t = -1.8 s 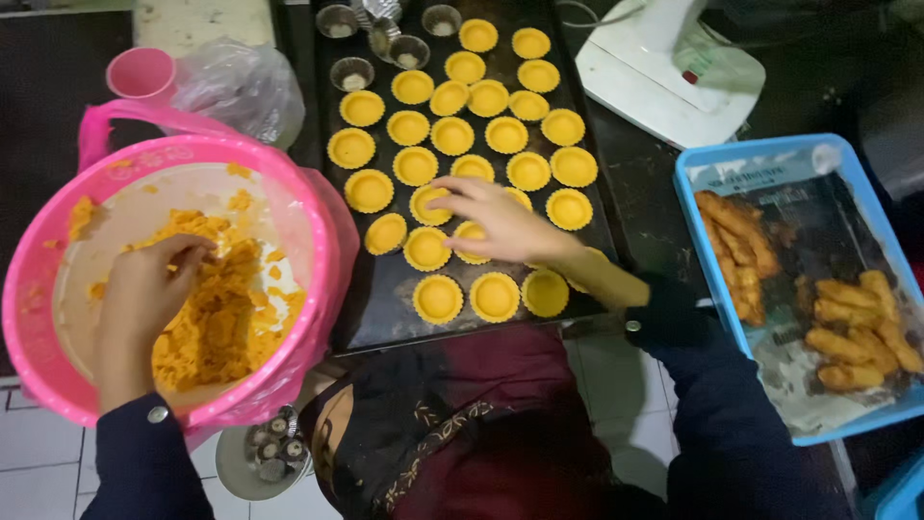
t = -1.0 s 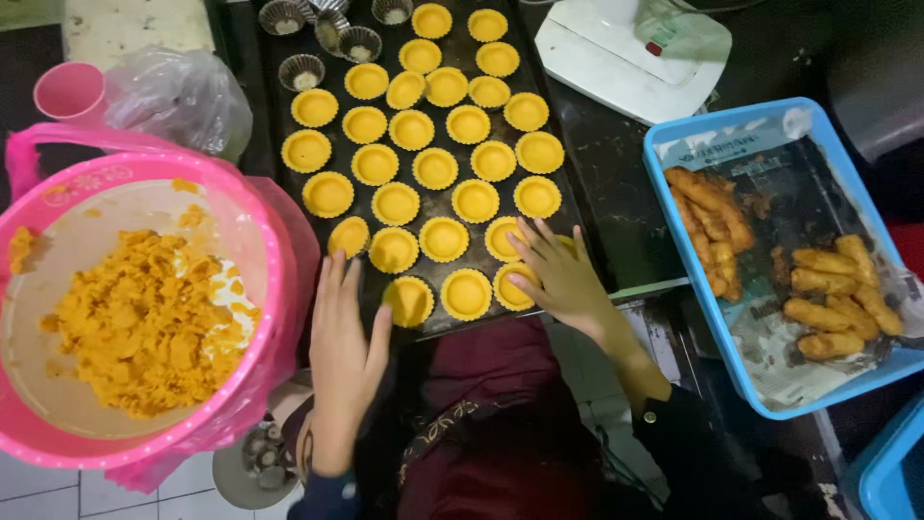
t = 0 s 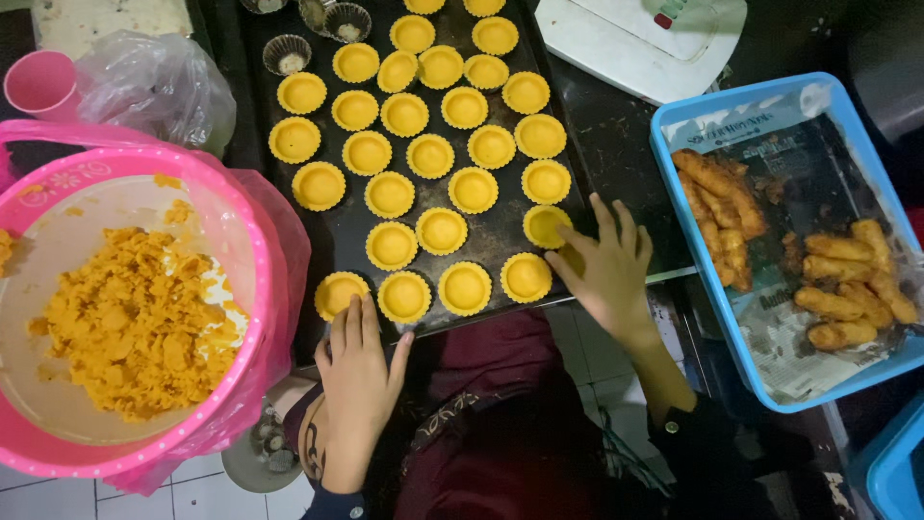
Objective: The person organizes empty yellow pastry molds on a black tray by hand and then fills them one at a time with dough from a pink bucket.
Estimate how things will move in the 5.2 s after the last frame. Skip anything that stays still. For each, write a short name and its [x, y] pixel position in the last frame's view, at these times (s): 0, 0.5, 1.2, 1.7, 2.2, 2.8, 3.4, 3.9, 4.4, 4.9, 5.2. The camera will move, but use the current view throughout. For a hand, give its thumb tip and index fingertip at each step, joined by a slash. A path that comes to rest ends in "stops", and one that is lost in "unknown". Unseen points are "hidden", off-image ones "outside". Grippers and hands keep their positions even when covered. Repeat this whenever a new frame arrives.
yellow pastry mold: [341, 296] [341, 302] [341, 301] [342, 302] [369, 309] [373, 315] [380, 314] stops
yellow pastry mold: [404, 296] [407, 294] [405, 295] [405, 296] [424, 294] stops
yellow pastry mold: [391, 244] [391, 244] [391, 244] [391, 244] [391, 244] [391, 244] [391, 244] [385, 244] [326, 327] stops
yellow pastry mold: [546, 225] [566, 215] stops
left hand: [411, 343]/[367, 303] [444, 330]/[400, 287] [458, 276]/[418, 234] [412, 295]/[366, 265] [439, 303]/[384, 281] [512, 350]/[456, 300] [476, 356]/[443, 310] [438, 396]/[398, 344] [369, 416]/[321, 376] [409, 383]/[372, 333] [493, 303]/[456, 258]
right hand: [550, 264]/[561, 234] [562, 253]/[580, 204] [516, 244]/[518, 195] [483, 273]/[478, 218] [499, 284]/[482, 239] [487, 280]/[483, 236] [483, 280]/[479, 237] [374, 317]/[364, 269] [336, 405]/[304, 365] [470, 241]/[470, 197] [466, 248]/[467, 204]

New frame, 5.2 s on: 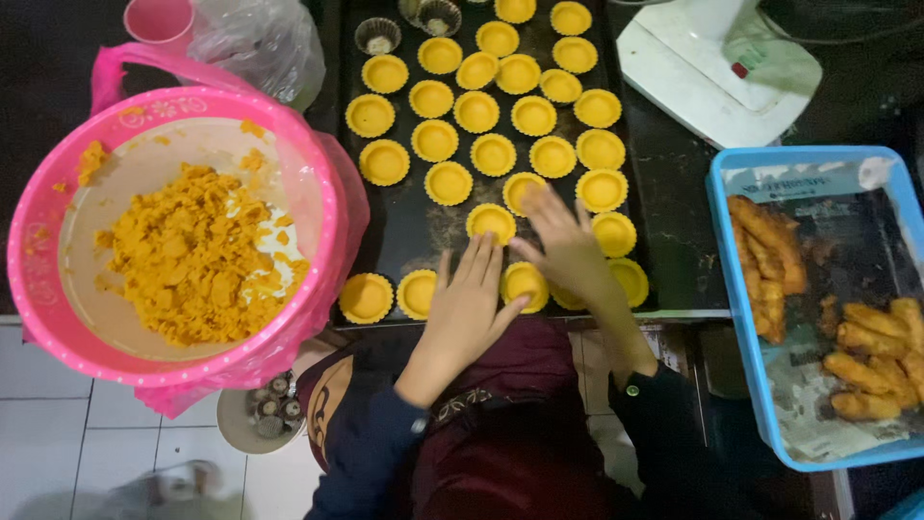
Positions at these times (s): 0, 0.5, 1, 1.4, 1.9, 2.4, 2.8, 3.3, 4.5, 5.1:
yellow pastry mold: [491, 224] [506, 236] [500, 234] [502, 233] [509, 237] hidden hidden hidden [517, 238] [517, 238]
yellow pastry mold: [525, 194] [557, 236] stops
yellow pastry mold: [448, 183] [448, 183] [448, 183] [448, 183] [448, 183] [448, 183] [450, 181] hidden [429, 231] [441, 238]
yellow pastry mold: [435, 140] [435, 140] [435, 140] [435, 140] [435, 140] [435, 140] [435, 140] [426, 160] [422, 188] [401, 200]
yellow pastry mold: [492, 155] [492, 155] [492, 155] [492, 155] [492, 155] [495, 152] hidden hidden [478, 206] [476, 209]
yellow pastry mold: [476, 111] [476, 111] [476, 111] [476, 111] [476, 111] [476, 111] [476, 111] [470, 132] [451, 170] [451, 170]
left hand: [532, 304]/[501, 254] [551, 298]/[529, 247] [581, 278]/[565, 227] [564, 290]/[531, 242] [569, 294]/[540, 245] [568, 294]/[550, 253] [562, 284]/[546, 257] [450, 219]/[425, 186] [423, 233]/[413, 224] [436, 226]/[421, 210]
right hand: [510, 248]/[519, 207] [547, 272]/[559, 232] [557, 208]/[573, 165] [558, 243]/[563, 194] [562, 233]/[559, 197] [461, 225]/[457, 172] [449, 188]/[446, 150] [455, 212]/[439, 176] [449, 218]/[443, 199] [450, 200]/[431, 188]

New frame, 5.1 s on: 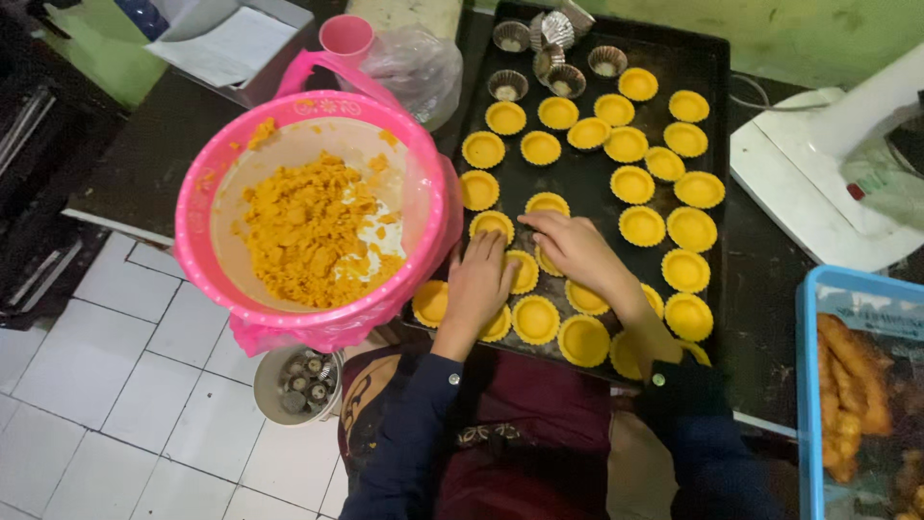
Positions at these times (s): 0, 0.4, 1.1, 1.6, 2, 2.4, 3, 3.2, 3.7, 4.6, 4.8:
yellow pastry mold: [517, 272] [517, 270] [493, 268] stops
yellow pastry mold: [478, 189] [478, 189] [478, 189] [478, 189] [478, 189] [478, 189] [478, 189] [478, 189] [477, 191] [524, 231] [528, 234]
yellow pastry mold: [491, 228] [463, 250] [453, 261] stops
yellow pastry mold: [553, 256] [556, 252] [538, 267] [541, 277] [535, 281] [537, 279] [540, 279] hidden hidden hidden hidden
yellow pastry mold: [546, 209] [546, 209] [546, 209] [546, 209] [546, 209] [546, 209] [546, 209] [546, 209] [553, 213] [601, 251] [599, 254]
yellow pastry mold: [631, 183] [631, 183] [631, 183] [631, 183] [630, 182] [626, 182] [642, 219] stops
left hand: [516, 260]/[506, 242] [506, 290]/[473, 260] [536, 323]/[504, 283] [574, 327]/[546, 276] [583, 319]/[560, 271] [578, 316]/[560, 273] [578, 314]/[562, 274] [578, 315]/[562, 274] [579, 318]/[560, 274] [574, 313]/[553, 262] [570, 301]/[550, 254]
right hand: [536, 240]/[521, 225] [550, 254]/[541, 240] [543, 261]/[539, 258] [542, 246]/[526, 238] [585, 217]/[596, 195] [595, 203]/[615, 178] [604, 240]/[634, 215] [614, 240]/[642, 216] [472, 208]/[474, 176] [548, 236]/[523, 206] [593, 237]/[581, 204]

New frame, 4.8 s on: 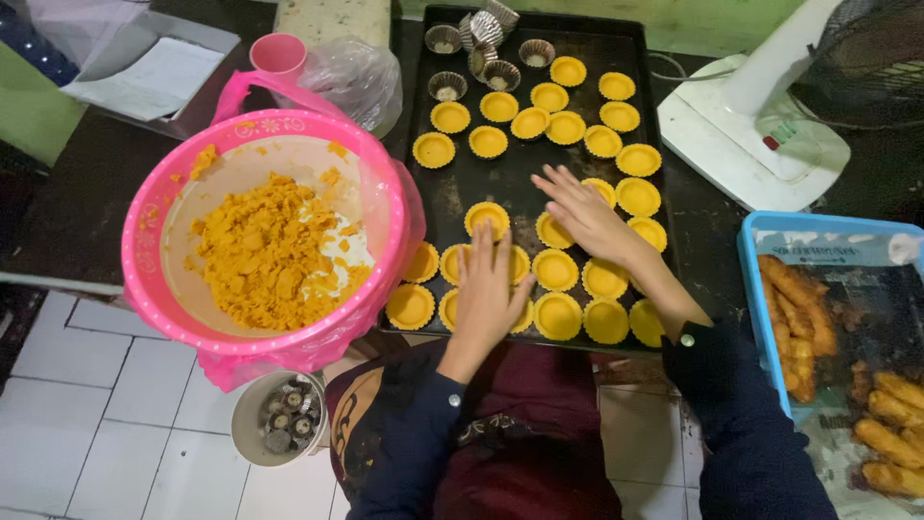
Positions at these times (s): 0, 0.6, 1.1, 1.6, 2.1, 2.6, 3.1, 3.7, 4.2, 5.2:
yellow pastry mold: [487, 221] [514, 218] [508, 217] [510, 219] stops
yellow pastry mold: [433, 149] [433, 149] [433, 149] [424, 143] [425, 180] [428, 213] stops
yellow pastry mold: [488, 142] [488, 142] [488, 142] [482, 135] [472, 179] [472, 217] stops
left hand: [537, 277]/[511, 236] [545, 253]/[525, 218] [557, 269]/[544, 227] [535, 275]/[533, 233] [559, 279]/[555, 231] [550, 267]/[548, 226] [551, 260]/[541, 220] [543, 265]/[531, 236] [545, 266]/[536, 229] [549, 262]/[540, 222]
right hand: [548, 213]/[532, 185] [548, 240]/[541, 209] [565, 216]/[554, 184] [418, 150]/[428, 124] [424, 210]/[428, 196] [431, 252]/[432, 232] [413, 274]/[423, 244] [435, 218]/[437, 162] [574, 131]/[592, 105] [594, 135]/[601, 111]

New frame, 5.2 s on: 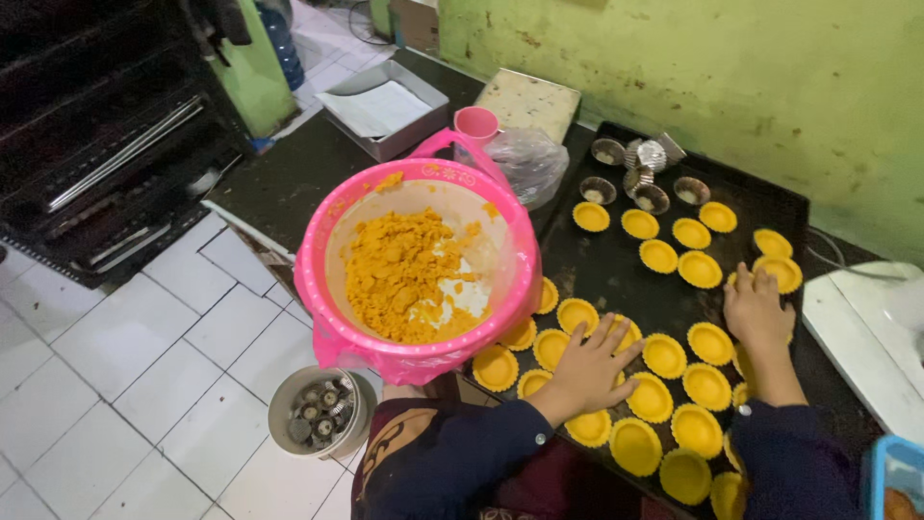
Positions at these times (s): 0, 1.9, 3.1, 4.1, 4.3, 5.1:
yellow pastry mold: [658, 256] [658, 256] [654, 254] [625, 297] stops
yellow pastry mold: [699, 269] [699, 269] hidden hidden hidden [682, 311]
left hand: [643, 388]/[647, 345] outside [592, 378]/[589, 344] [591, 380]/[587, 346] [590, 379]/[588, 345] [609, 424]/[617, 396]
right hand: [730, 286]/[743, 267] [738, 294]/[756, 276] [648, 244]/[676, 228] [621, 288]/[647, 271] [621, 288]/[636, 267] [611, 298]/[623, 273]

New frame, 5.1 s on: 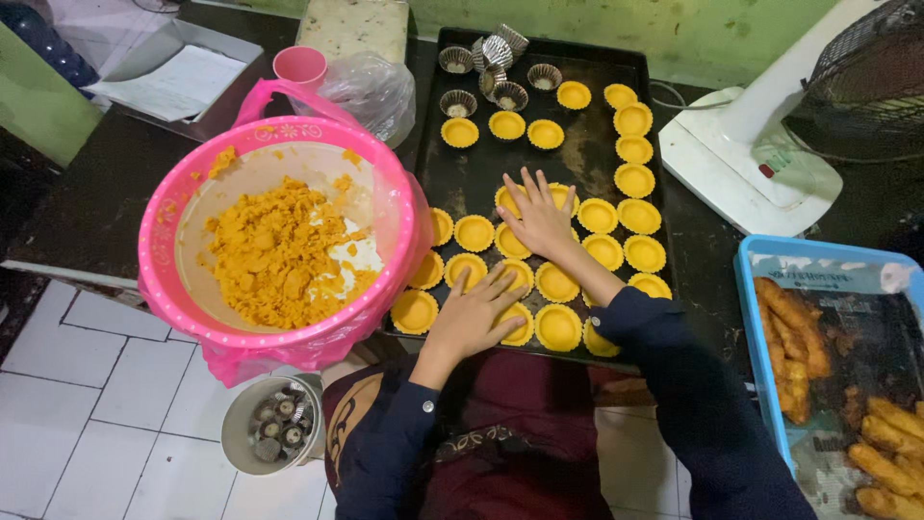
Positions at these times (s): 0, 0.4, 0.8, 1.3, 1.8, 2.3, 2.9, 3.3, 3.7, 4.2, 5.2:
yellow pastry mold: [459, 133] [459, 133] [459, 133] [459, 133] [459, 133] [459, 133] [448, 156] [444, 195] stops
yellow pastry mold: [507, 124] [507, 124] [489, 130] [478, 156] [480, 157] [476, 199] stops
yellow pastry mold: [544, 134] [548, 133] [525, 145] [512, 172] [518, 167] stops
yellow pastry mold: [634, 149] [634, 149] [634, 149] [634, 149] [634, 149] [634, 149] [634, 149] [634, 149] [634, 149] [634, 149] [594, 151]
left hand: [529, 324]/[530, 297] [518, 303]/[506, 270] [503, 289]/[486, 261] [503, 292]/[486, 266] stops
right hand: [497, 210]/[501, 182] [497, 152]/[508, 134] [462, 155]/[483, 141] [444, 196]/[470, 173] [455, 184]/[475, 171] [443, 233]/[477, 221] [420, 200]/[422, 168] [426, 236]/[418, 210] [427, 231]/[419, 187] [446, 175]/[458, 135] [570, 179]/[548, 158]

